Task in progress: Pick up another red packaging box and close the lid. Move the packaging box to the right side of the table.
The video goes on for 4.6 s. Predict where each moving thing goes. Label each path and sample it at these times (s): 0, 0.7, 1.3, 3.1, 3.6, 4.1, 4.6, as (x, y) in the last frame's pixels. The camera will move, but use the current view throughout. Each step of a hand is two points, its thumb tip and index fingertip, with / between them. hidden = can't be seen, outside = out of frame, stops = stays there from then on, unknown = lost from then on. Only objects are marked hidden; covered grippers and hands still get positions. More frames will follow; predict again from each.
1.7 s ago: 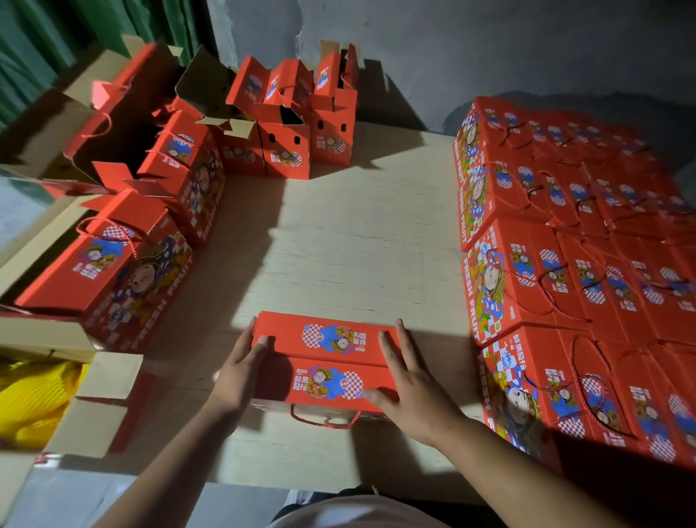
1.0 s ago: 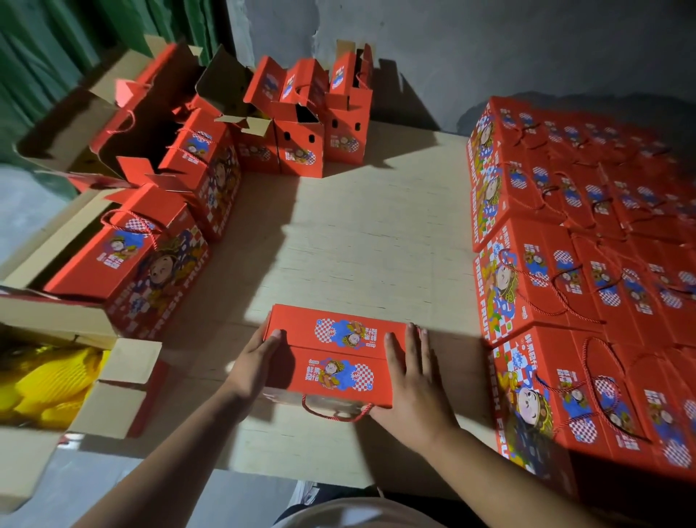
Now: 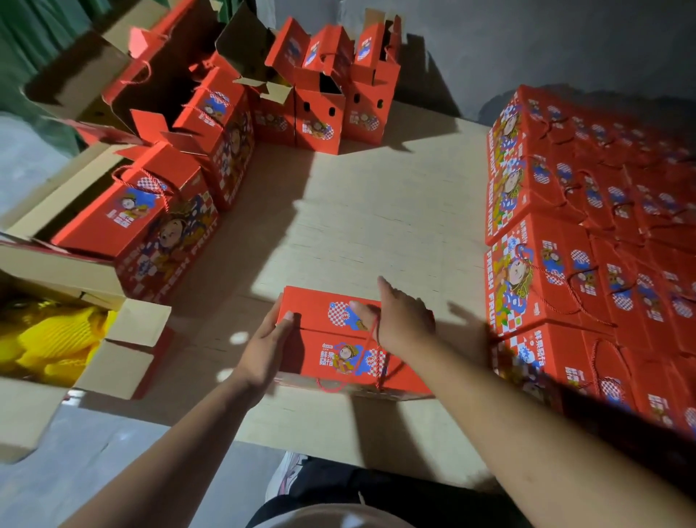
red fruit gift box with rope handles: (350, 343) (355, 335) (394, 308) hidden hidden hidden hidden
left hand: (296, 312)/(296, 297) (293, 308)/(291, 299) (357, 300)/(342, 281) unknown
right hand: (356, 304)/(384, 281) (360, 318)/(341, 294) (398, 259)/(388, 243) unknown

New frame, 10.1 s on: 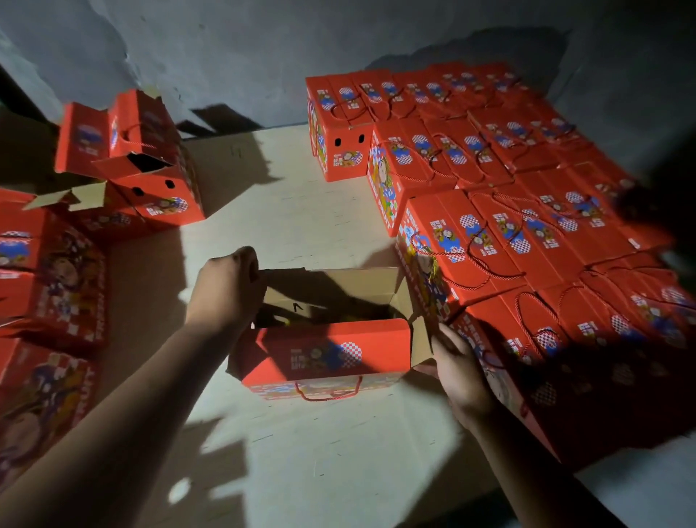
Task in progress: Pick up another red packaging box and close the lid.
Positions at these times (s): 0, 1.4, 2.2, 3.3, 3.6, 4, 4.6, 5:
left hand: (253, 276)/(245, 280) (243, 342)/(250, 306) (255, 387)/(258, 330) (278, 385)/(263, 335) (250, 347)/(262, 338) (252, 337)/(242, 290) (290, 327)/(294, 289) (294, 334)/(298, 295)
right hand: (431, 336)/(430, 321) (387, 339)/(377, 310) (400, 377)/(397, 331) (378, 377)/(388, 325) (381, 342)/(410, 289) (375, 343)/(389, 306) (363, 322)/(358, 291) (363, 326)/(354, 294)

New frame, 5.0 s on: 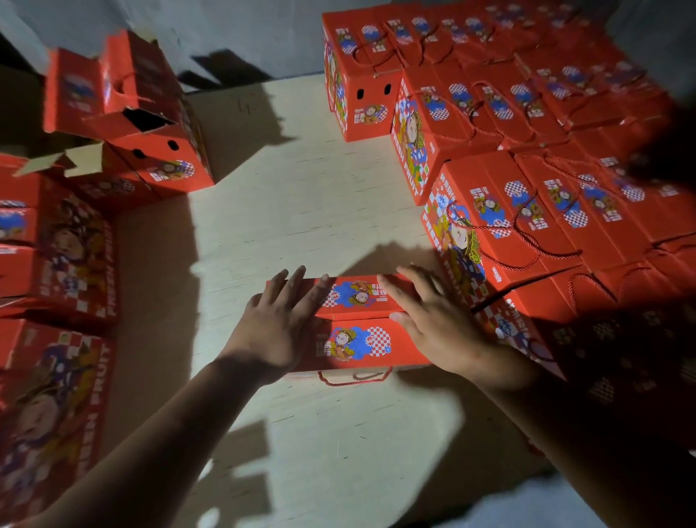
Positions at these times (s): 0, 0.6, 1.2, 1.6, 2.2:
left hand: (318, 320)/(321, 275) (318, 341)/(292, 293) (283, 347)/(277, 317) (302, 403)/(277, 378) (335, 385)/(309, 370)
right hand: (394, 310)/(384, 274) (384, 371)/(402, 285) (346, 367)/(354, 310) (339, 276)/(346, 267) (343, 284)/(364, 285)

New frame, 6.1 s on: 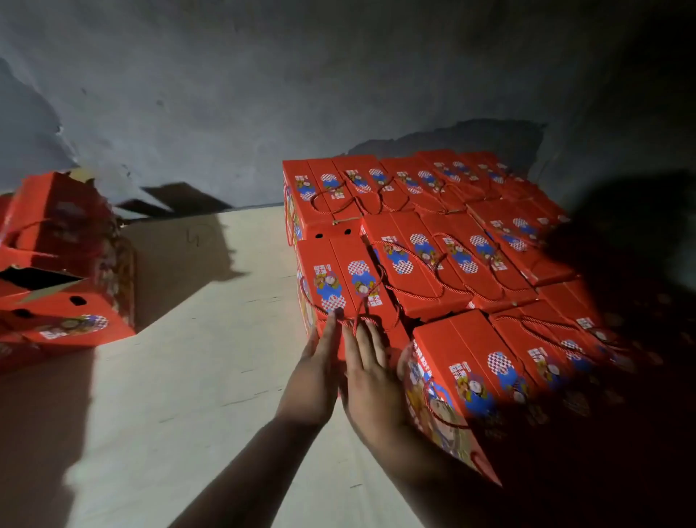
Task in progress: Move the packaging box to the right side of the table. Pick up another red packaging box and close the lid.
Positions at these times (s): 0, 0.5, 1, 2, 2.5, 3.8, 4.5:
red fruit gift box with rope handles: (67, 261) (67, 261) (67, 261) (75, 258) (105, 308) outside outside

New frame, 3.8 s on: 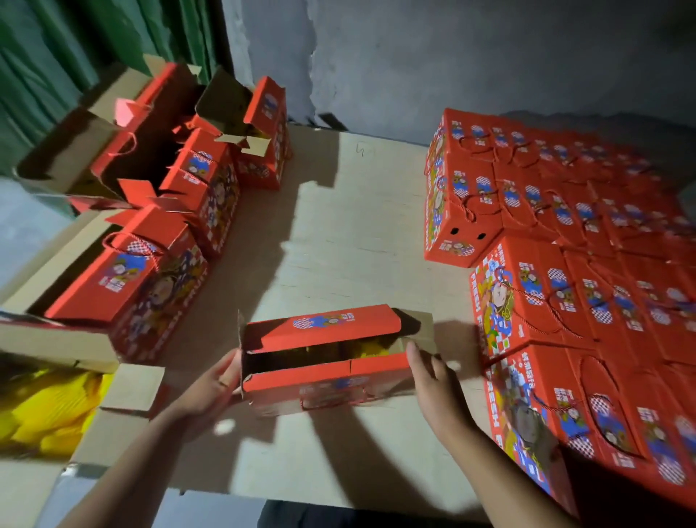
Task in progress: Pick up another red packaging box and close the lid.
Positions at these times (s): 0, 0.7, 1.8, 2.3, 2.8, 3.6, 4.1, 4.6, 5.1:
left hand: (243, 345)/(264, 347) (264, 369)/(269, 332) (279, 375)/(277, 321) (257, 372)/(271, 359) (258, 366)/(261, 336) (270, 400)/(272, 350) (269, 379)/(271, 346) (261, 368)/(255, 358) (282, 337)/(292, 306)
right hand: (412, 344)/(403, 362) (366, 363)/(372, 293) (388, 344)/(384, 326) (416, 383)/(388, 348) (395, 368)/(398, 340) (378, 399)/(387, 346) (384, 388)/(390, 353) (378, 362)/(384, 344) (363, 343)/(360, 312)

